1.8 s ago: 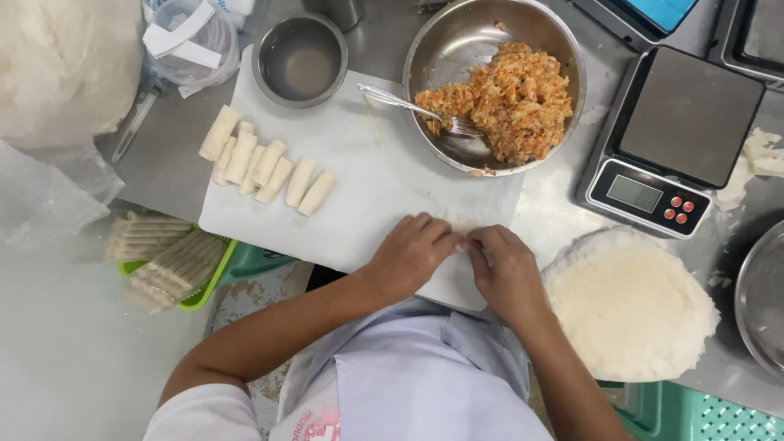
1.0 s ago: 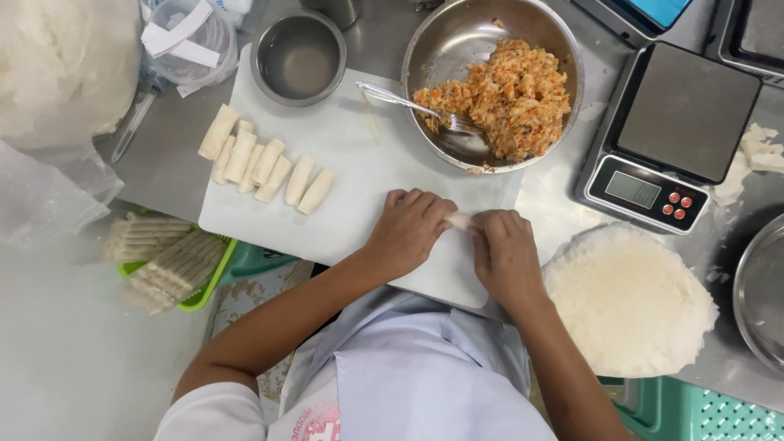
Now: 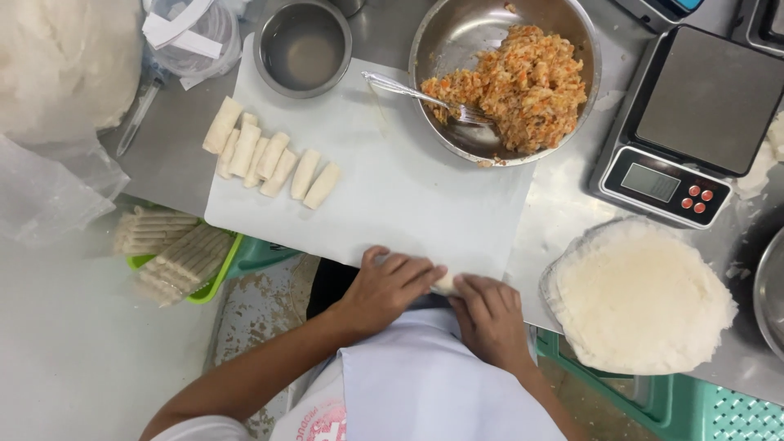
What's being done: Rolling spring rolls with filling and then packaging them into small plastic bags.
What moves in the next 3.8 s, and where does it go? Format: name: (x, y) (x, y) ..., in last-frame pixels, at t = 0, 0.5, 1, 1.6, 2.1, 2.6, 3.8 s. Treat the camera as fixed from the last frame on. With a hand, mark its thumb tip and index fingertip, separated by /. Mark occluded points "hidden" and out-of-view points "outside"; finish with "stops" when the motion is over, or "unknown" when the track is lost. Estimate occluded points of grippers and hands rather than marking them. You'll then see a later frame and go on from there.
spring roll: (445, 283) (448, 259) (464, 239) (351, 198) (344, 202) stops
spring roll wrapper / spring roll: hidden hidden hidden hidden (657, 293) (633, 334) (466, 265)
left hand: (430, 283)/(442, 269) (435, 273)/(437, 258) (456, 243)/(459, 236) (366, 211)/(351, 201) (441, 236)/(446, 227) (489, 304)/(495, 226) (468, 274)/(468, 277)
right hand: (454, 299)/(457, 280) (464, 279)/(461, 271) (471, 240)/(468, 238) (462, 304)/(459, 292) (582, 292)/(585, 289) (672, 383)/(666, 369) (508, 303)/(523, 331)

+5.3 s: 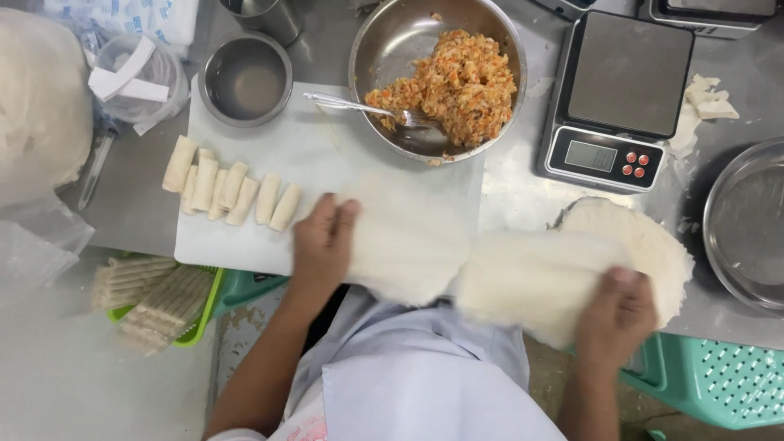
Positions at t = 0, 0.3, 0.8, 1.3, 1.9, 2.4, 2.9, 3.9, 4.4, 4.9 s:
spring roll wrapper / spring roll: (402, 240) (280, 227) (425, 238) (425, 239) (429, 248) (436, 248) (437, 255) (288, 233) (428, 231) (425, 246)
thin round wrapper: (539, 284) (595, 268) (599, 271) (599, 271) (599, 271) (599, 271) (599, 271) hidden hidden hidden
thin round wrapper: hidden hidden hidden (445, 275) (447, 278) (454, 278) (456, 273) (599, 272) stops
left hand: (354, 205)/(340, 234) (316, 211)/(325, 205) (447, 284)/(449, 272) (427, 252)/(429, 247) (440, 271)/(451, 258) (443, 267)/(444, 256) (420, 240)/(420, 237) (267, 207)/(284, 193) (404, 277)/(430, 263) (354, 184)/(361, 176)
right hand: (622, 269)/(604, 289) (587, 276)/(590, 250) (476, 281)/(473, 273) (477, 282)/(483, 268) (461, 272)/(452, 272) (472, 265)/(473, 262) (481, 264)/(484, 256) (628, 292)/(673, 274) (475, 283)/(467, 272) (462, 279)/(453, 273)

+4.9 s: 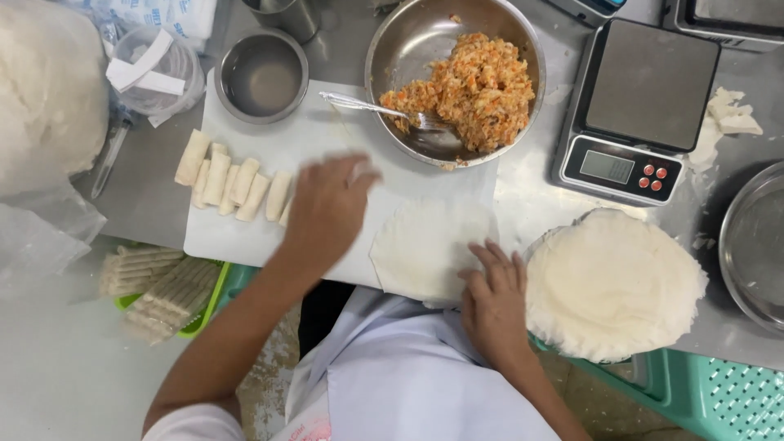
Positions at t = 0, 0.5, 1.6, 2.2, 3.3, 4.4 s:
metal fork: (382, 110) (384, 114) (403, 240) (387, 267) (393, 142) (393, 142)
left hand: (368, 185)/(375, 177) (351, 128)/(380, 107) (394, 240)/(408, 246) (375, 278)/(390, 276) (386, 278)/(394, 279) (369, 243)/(379, 254)
right hand: (471, 284)/(462, 278) (411, 289)/(426, 240) (449, 305)/(472, 265) (436, 298)/(455, 266) (479, 296)/(463, 289) (485, 274)/(482, 255)

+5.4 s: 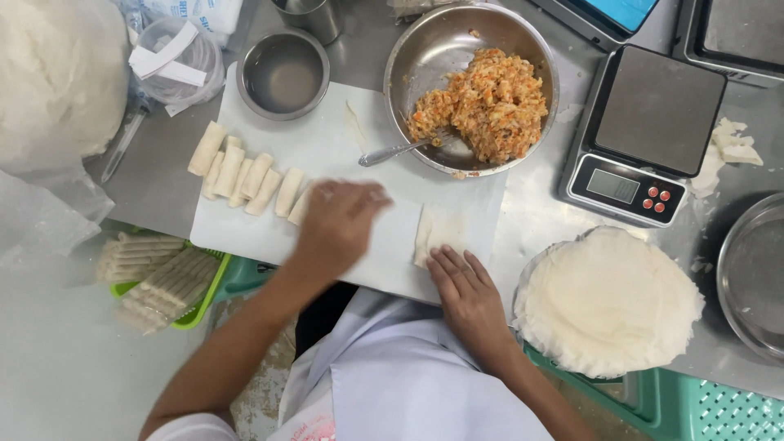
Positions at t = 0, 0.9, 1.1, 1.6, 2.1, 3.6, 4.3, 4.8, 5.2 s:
spring roll wrapper / spring roll: (442, 239) (450, 257) (449, 259) (450, 255) (450, 257) (458, 228) (440, 274) (460, 248) (260, 177)
left hand: (381, 203)/(384, 204) (408, 234)/(438, 210) (418, 264)/(446, 243) (434, 237)/(467, 211) (435, 276)/(435, 266) (444, 217)/(449, 215) (433, 278)/(433, 264) (450, 247)/(453, 240) (257, 189)/(241, 180)
right hand: (436, 276)/(427, 259) (435, 302)/(432, 283) (435, 304)/(431, 284) (434, 303)/(430, 287) (461, 280)/(456, 275) (476, 228)/(473, 225) (456, 287)/(454, 272) (480, 260)/(478, 245) (535, 296)/(557, 276)

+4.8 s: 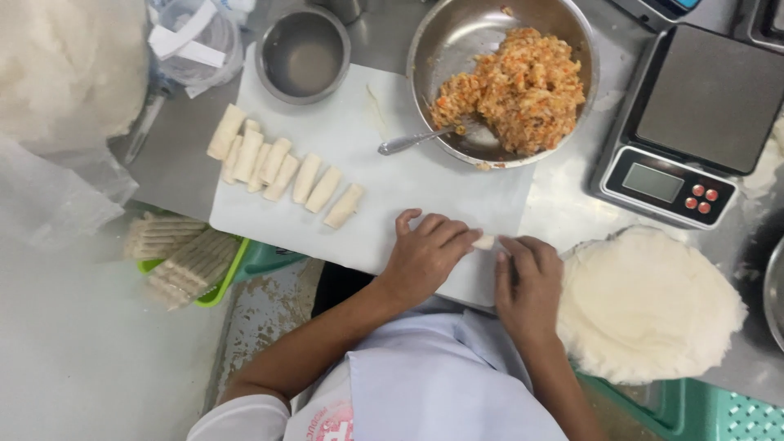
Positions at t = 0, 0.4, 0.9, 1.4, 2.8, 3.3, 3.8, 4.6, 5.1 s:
spring roll: (344, 206) (344, 206) (349, 204) (459, 249) (347, 136) (335, 194) stops
spring roll wrapper / spring roll: (483, 241) (279, 162) (290, 170) stops
small clear plastic bag: hidden hidden hidden hidden hidden hidden outside (353, 247) (614, 320)
left hand: (472, 241)/(476, 234) (276, 175)/(260, 166) (338, 201)/(329, 195) (454, 255)/(456, 246) (343, 148)/(346, 119) (285, 145)/(287, 133) outside (329, 225)/(349, 231) (317, 238)/(325, 224)
right hand: (503, 255)/(502, 240) (561, 296)/(586, 276) (571, 299)/(575, 300) (523, 290)/(524, 283) (546, 297)/(546, 293) (481, 267)/(479, 254) (463, 251)/(465, 239) (451, 276)/(466, 230) (585, 300)/(606, 323)

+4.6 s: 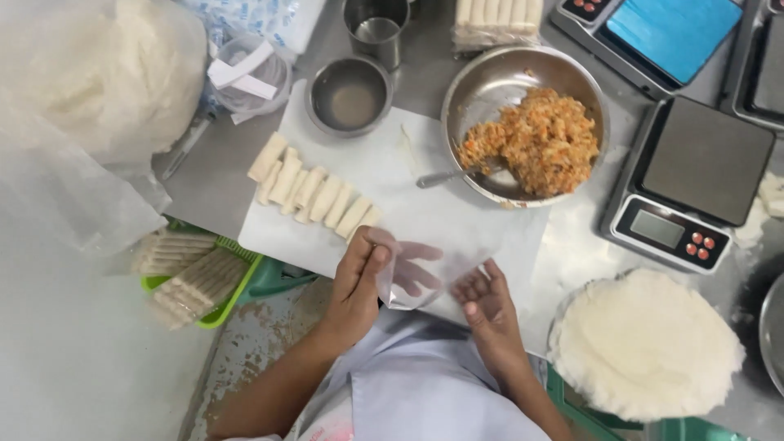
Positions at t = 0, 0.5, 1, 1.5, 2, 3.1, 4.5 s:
spring roll: (366, 222) (358, 226) (424, 282) (450, 284) (450, 283) (449, 289) (460, 288)
spring roll wrapper / spring roll: (325, 198) (325, 198) (325, 198) (325, 198) (325, 198) (326, 190) (425, 274)
small clear plastic bag: (431, 269) (640, 344) (500, 279) stops
spring roll: (353, 217) (353, 217) (353, 217) (366, 219) (435, 274) (436, 285) (448, 284)
spring roll: (338, 206) (338, 206) (338, 206) (338, 206) (338, 206) (336, 201) (436, 281)
left hand: (383, 250)/(395, 257) (347, 262)/(354, 249) (415, 294)/(412, 275) (364, 234)/(362, 220) (438, 287)/(435, 265) (324, 206)/(318, 192) (423, 283)/(427, 257)
right hand: (472, 305)/(483, 262) (598, 333)/(620, 355) (436, 293)/(426, 272) (464, 284)/(449, 263) (454, 284)/(448, 266) (437, 290)/(435, 262) (436, 281)/(443, 264)

